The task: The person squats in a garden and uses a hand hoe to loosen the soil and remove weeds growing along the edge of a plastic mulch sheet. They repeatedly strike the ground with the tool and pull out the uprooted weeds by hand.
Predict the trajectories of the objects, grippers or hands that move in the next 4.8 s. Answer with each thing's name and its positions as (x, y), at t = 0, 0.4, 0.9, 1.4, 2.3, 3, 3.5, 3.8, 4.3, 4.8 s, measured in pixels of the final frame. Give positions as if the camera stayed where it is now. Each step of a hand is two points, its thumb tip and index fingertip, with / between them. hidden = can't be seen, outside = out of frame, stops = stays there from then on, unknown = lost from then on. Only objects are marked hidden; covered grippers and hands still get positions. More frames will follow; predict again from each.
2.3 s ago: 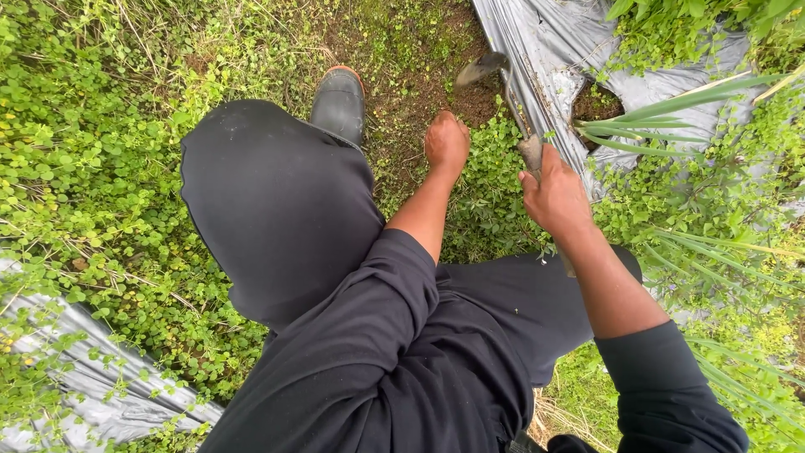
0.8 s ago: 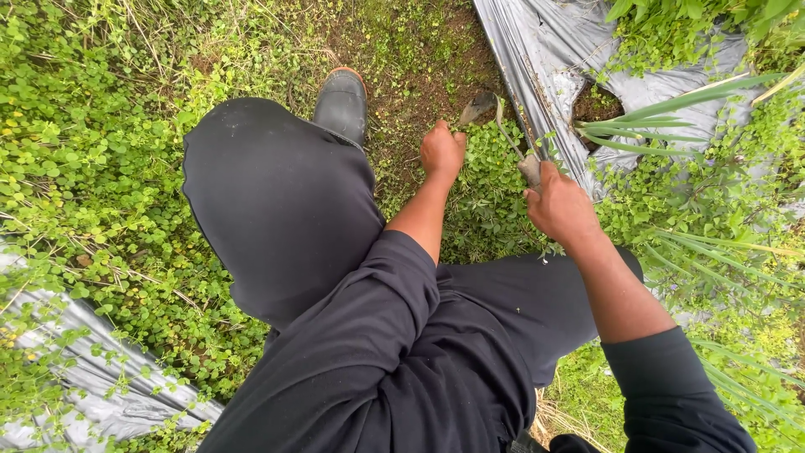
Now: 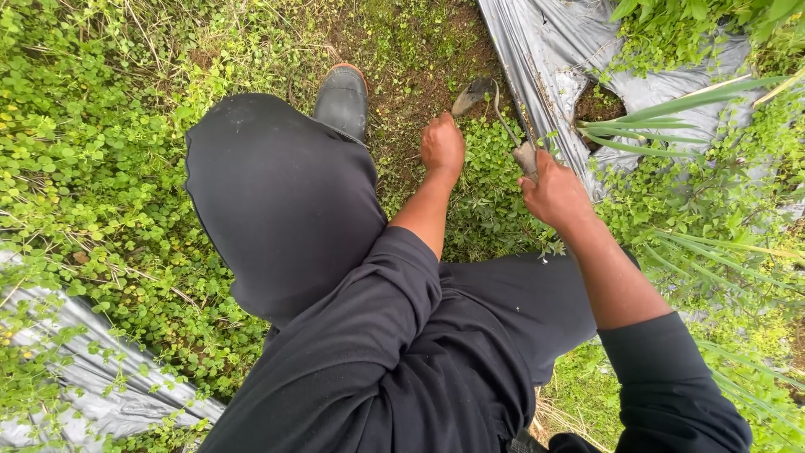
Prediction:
hand hoe with wooden handle: (521, 148) (524, 146) (532, 142) (513, 151) (520, 148) (508, 139) (499, 135) (504, 136) (510, 139) (500, 147)
left hand: (450, 127)/(451, 129) (451, 131)/(452, 132) (448, 145)/(439, 138) (451, 144)/(444, 144) (447, 149)/(441, 149) (443, 133)/(427, 126) (431, 137)/(434, 132) (430, 142)/(433, 133) (441, 149)/(431, 144) (442, 139)/(428, 145)
right hand: (519, 184)/(535, 161) (525, 182)/(540, 158) (530, 178)/(546, 157) (519, 188)/(530, 165) (523, 186)/(533, 163) (513, 177)/(522, 155) (502, 171)/(511, 149) (511, 173)/(517, 154) (510, 177)/(522, 160) (505, 184)/(515, 162)

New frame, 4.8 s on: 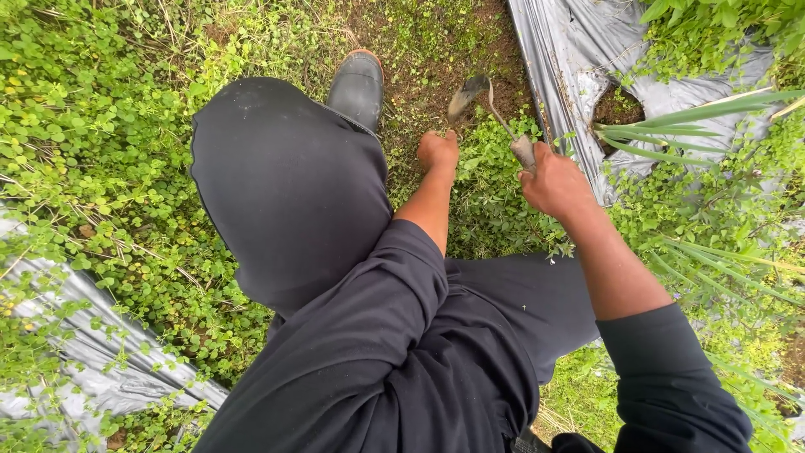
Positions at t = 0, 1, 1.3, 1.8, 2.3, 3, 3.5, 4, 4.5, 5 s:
hand hoe with wooden handle: (518, 143) (511, 148) (509, 148) (508, 162) (507, 152) (515, 146) (504, 144) (486, 159) (509, 160) (537, 162)
left hand: (455, 134)/(440, 138) (447, 137)/(446, 143) (445, 138)/(441, 138) (446, 141)/(441, 140) (443, 146)/(438, 145) (442, 172)/(444, 182) (443, 140)/(429, 145) (429, 143)/(426, 141) (434, 180)/(433, 176) (447, 127)/(440, 141)
right hand: (521, 181)/(533, 160) (517, 185)/(528, 163) (517, 184)/(526, 163) (523, 196)/(525, 174) (510, 187)/(521, 166) (512, 181)/(526, 159) (504, 177)/(518, 151) (488, 195)/(502, 174) (509, 193)/(519, 170) (532, 198)/(547, 174)

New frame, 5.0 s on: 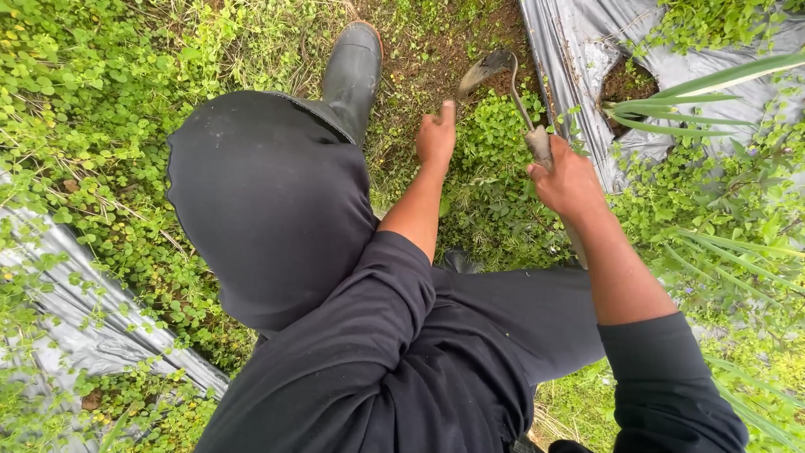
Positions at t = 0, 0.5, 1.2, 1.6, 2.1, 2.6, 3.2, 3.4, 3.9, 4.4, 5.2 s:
hand hoe with wooden handle: (535, 133) (510, 147) (515, 156) (525, 137) (515, 144) (507, 138) (492, 146) (492, 150) (495, 146) (496, 163) (511, 156)
left hand: (448, 105)/(443, 123) (467, 130)/(466, 136) (466, 133)/(467, 135) (458, 152)/(453, 151) (440, 172)/(438, 174) (455, 124)/(431, 127) (448, 137)/(446, 140) (444, 139)/(443, 141) (454, 150)/(446, 150) (444, 157)/(443, 152) (467, 159)/(461, 158)
right hand: (527, 172)/(546, 148) (513, 182)/(527, 160) (522, 186)/(531, 167) (527, 175)/(537, 155) (517, 184)/(528, 159) (509, 177)/(521, 154) (499, 180)/(507, 160) (503, 182)/(511, 163) (508, 180)/(516, 159) (514, 194)/(517, 174) (519, 191)/(530, 169)

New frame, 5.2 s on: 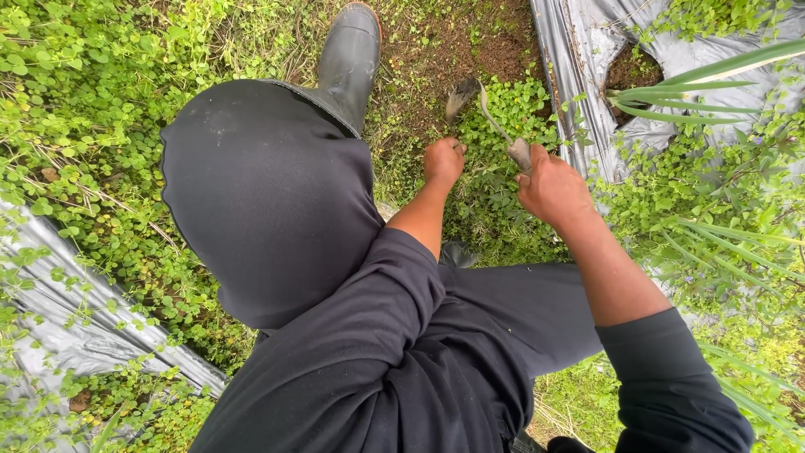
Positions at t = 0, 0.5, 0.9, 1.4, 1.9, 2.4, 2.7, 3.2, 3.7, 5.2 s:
hand hoe with wooden handle: (516, 146) (516, 184) (517, 191) (525, 203) (589, 208) (606, 216) (600, 218) (604, 221) (597, 217) (586, 169)
left hand: (466, 150)/(460, 149) (459, 148)/(458, 145) (460, 148)/(458, 146) (441, 144)/(437, 141) (516, 86)/(516, 64) (539, 91)/(542, 71) (522, 96)/(528, 83) (531, 97)/(533, 79) (519, 98)/(521, 80) (510, 103)/(504, 98)
right hand: (524, 182)/(534, 160) (529, 210)/(535, 194) (529, 217)/(535, 201) (520, 233)/(534, 217) (569, 232)/(592, 221) (578, 236)/(606, 228) (574, 239)/(598, 231) (581, 238)/(602, 233) (573, 235)/(599, 230) (564, 195)/(591, 182)

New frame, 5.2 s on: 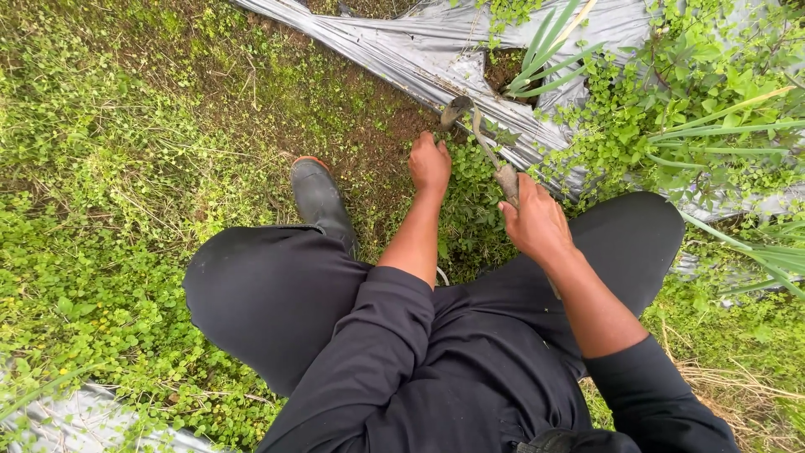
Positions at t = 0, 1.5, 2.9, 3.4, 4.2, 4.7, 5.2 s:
hand hoe with wooden handle: (504, 174) (488, 176) (500, 154) (494, 160) (497, 162) (505, 159) (514, 161)
left hand: (442, 146)/(435, 146) (438, 146)/(434, 147) (441, 156)/(434, 159) (440, 158)/(435, 161) (441, 158)/(440, 165) (447, 163)/(442, 166) (449, 166)/(442, 165)
right hand: (500, 206)/(519, 178) (489, 206)/(504, 178) (504, 184)/(518, 157) (502, 191)/(515, 162) (508, 194)/(517, 166) (513, 187)/(524, 158) (520, 191)/(535, 163)

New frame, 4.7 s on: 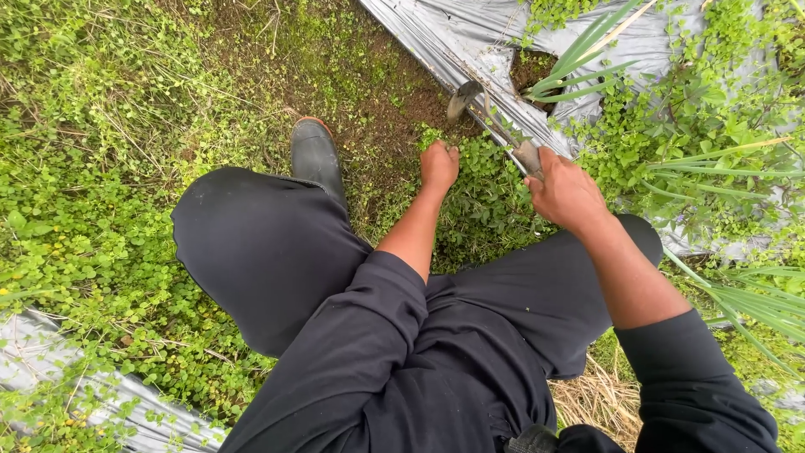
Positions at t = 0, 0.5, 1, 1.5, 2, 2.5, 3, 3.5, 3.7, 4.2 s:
hand hoe with wooden handle: (525, 151) (530, 156) (486, 149) (481, 141) (484, 132) (483, 135) (486, 141) (488, 136) (492, 144) (496, 119)
left hand: (455, 151)/(449, 153) (456, 155)/(449, 153) (447, 150)/(436, 151) (440, 128)/(420, 129) (431, 136)/(434, 133) (436, 137)/(434, 139) (435, 140)/(436, 140) (434, 143)/(435, 143) (433, 145)/(436, 144) (460, 145)/(444, 142)
right hand: (528, 180)/(542, 154) (532, 186)/(549, 162) (484, 167)/(501, 161) (477, 161)/(498, 154) (477, 152)/(499, 153) (485, 152)/(504, 153) (492, 163)/(512, 159) (492, 154)/(513, 147) (496, 165)/(514, 159) (498, 143)/(525, 134)

